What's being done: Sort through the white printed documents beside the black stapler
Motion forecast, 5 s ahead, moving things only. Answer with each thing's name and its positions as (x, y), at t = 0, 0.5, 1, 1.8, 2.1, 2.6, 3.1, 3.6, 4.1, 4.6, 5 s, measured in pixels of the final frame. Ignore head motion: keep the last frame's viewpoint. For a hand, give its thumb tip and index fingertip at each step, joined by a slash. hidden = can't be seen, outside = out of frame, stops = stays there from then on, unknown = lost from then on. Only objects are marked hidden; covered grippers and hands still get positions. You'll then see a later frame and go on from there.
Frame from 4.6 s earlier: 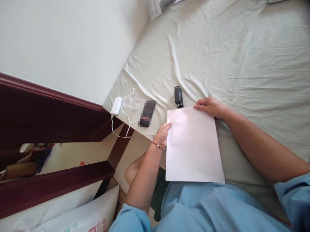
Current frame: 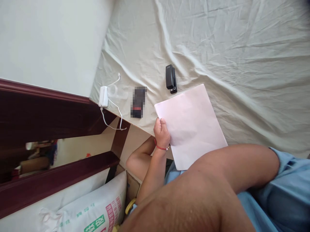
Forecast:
stack of white printed documents: (190, 126) (185, 126) (187, 133) (186, 127) (187, 127) (186, 127) (187, 128) (188, 128) (185, 125) (181, 124) (184, 117)
left hand: (162, 118)/(166, 123) (155, 120)/(158, 126) (154, 122)/(158, 127) (155, 122)/(158, 128) (155, 122)/(159, 127) (155, 122)/(158, 128) (155, 120)/(158, 127) (156, 123)/(160, 129) (151, 126)/(156, 129) (148, 128)/(151, 126) (156, 126)/(160, 127)

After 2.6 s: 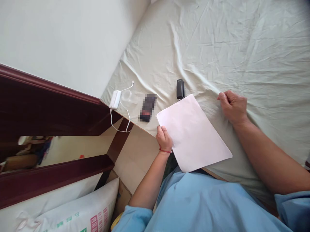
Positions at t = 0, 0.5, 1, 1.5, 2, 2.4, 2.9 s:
stack of white printed documents: (191, 133) (192, 135) (193, 134) (190, 132) (187, 130) (191, 123) (192, 123)
left hand: (162, 126)/(165, 132) (163, 124)/(165, 131) (164, 127)/(166, 133) (159, 129)/(162, 133) (156, 131)/(157, 130) (163, 130)/(166, 132) (169, 127)/(170, 133)
right hand: (220, 94)/(218, 100) (220, 94)/(217, 101) (212, 102)/(210, 107) (205, 110)/(204, 105) (203, 115)/(200, 105) (205, 109)/(205, 111) (208, 104)/(210, 108)

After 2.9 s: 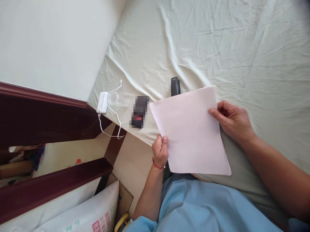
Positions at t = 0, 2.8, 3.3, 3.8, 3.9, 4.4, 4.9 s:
left hand: (165, 137)/(167, 142) (167, 141)/(164, 136) unknown
right hand: (209, 110)/(211, 113) (218, 125)/(200, 115) (205, 108)/(204, 101) (209, 102)/(211, 89) (208, 102)/(210, 90) (208, 102)/(212, 99) (211, 100)/(215, 98)

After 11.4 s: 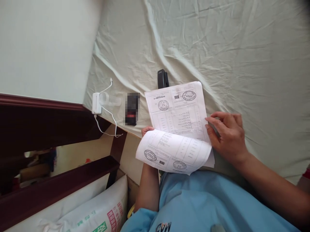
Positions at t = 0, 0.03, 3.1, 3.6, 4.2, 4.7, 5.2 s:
stack of white printed documents: (179, 128) (180, 128) (178, 134) (178, 135) (175, 140) (170, 137) (185, 134)
right hand: (208, 126)/(206, 121) (209, 124)/(207, 118) (215, 199)/(206, 194) (209, 183)/(196, 174) (209, 149)/(200, 136) (204, 133)/(204, 110) (206, 128)/(197, 124)

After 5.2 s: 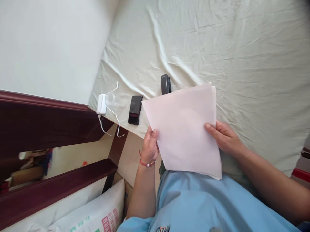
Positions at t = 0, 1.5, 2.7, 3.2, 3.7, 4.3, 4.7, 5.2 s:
stack of white printed documents: (185, 131) (192, 139) (191, 141) (196, 137) (193, 135) (193, 127) stops
left hand: (157, 129)/(159, 126) (163, 126)/(166, 113) (163, 114)/(164, 106) (167, 113)/(168, 114) (169, 110)/(167, 113) (168, 105)/(167, 105) (165, 73)/(163, 70) (168, 70)/(165, 70)
right hand: (204, 125)/(196, 123) (205, 126)/(203, 129) (209, 119)/(205, 124) unknown

